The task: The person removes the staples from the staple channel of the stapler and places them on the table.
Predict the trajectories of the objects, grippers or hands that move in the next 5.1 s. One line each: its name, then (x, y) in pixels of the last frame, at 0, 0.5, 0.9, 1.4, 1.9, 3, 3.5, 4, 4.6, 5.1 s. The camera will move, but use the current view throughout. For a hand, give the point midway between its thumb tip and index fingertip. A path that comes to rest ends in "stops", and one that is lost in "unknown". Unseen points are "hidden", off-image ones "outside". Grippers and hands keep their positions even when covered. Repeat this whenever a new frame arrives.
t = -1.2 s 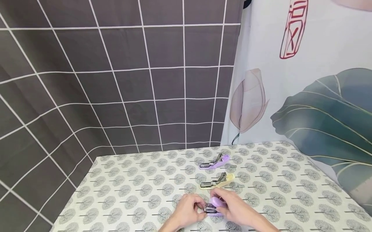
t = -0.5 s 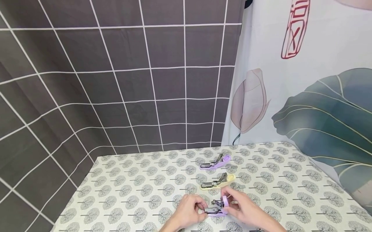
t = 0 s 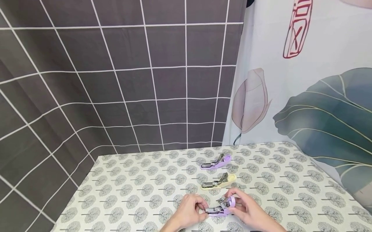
purple stapler: (221, 208) (224, 209) (226, 210) (226, 210) (230, 206) stops
right hand: (231, 206) (237, 208) (239, 209) (245, 197) (219, 215) (214, 216) (214, 214) (213, 213) (213, 212) (215, 210)

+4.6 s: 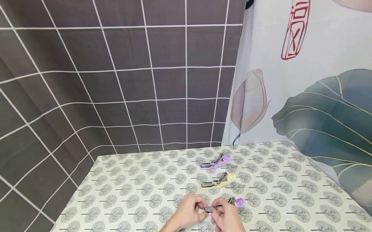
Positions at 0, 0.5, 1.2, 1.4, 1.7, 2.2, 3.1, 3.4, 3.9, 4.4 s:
purple stapler: (231, 203) (231, 203) (216, 210) (218, 210) (223, 210) stops
silver strip of staples: (216, 207) (218, 205) (223, 203) (226, 201) (232, 199) (236, 198) (250, 197) (252, 200) (251, 208) (250, 210)
right hand: (213, 211) (214, 209) (221, 205) (225, 204) (231, 202) (241, 200) (256, 199) (257, 203) (256, 211) (257, 213)

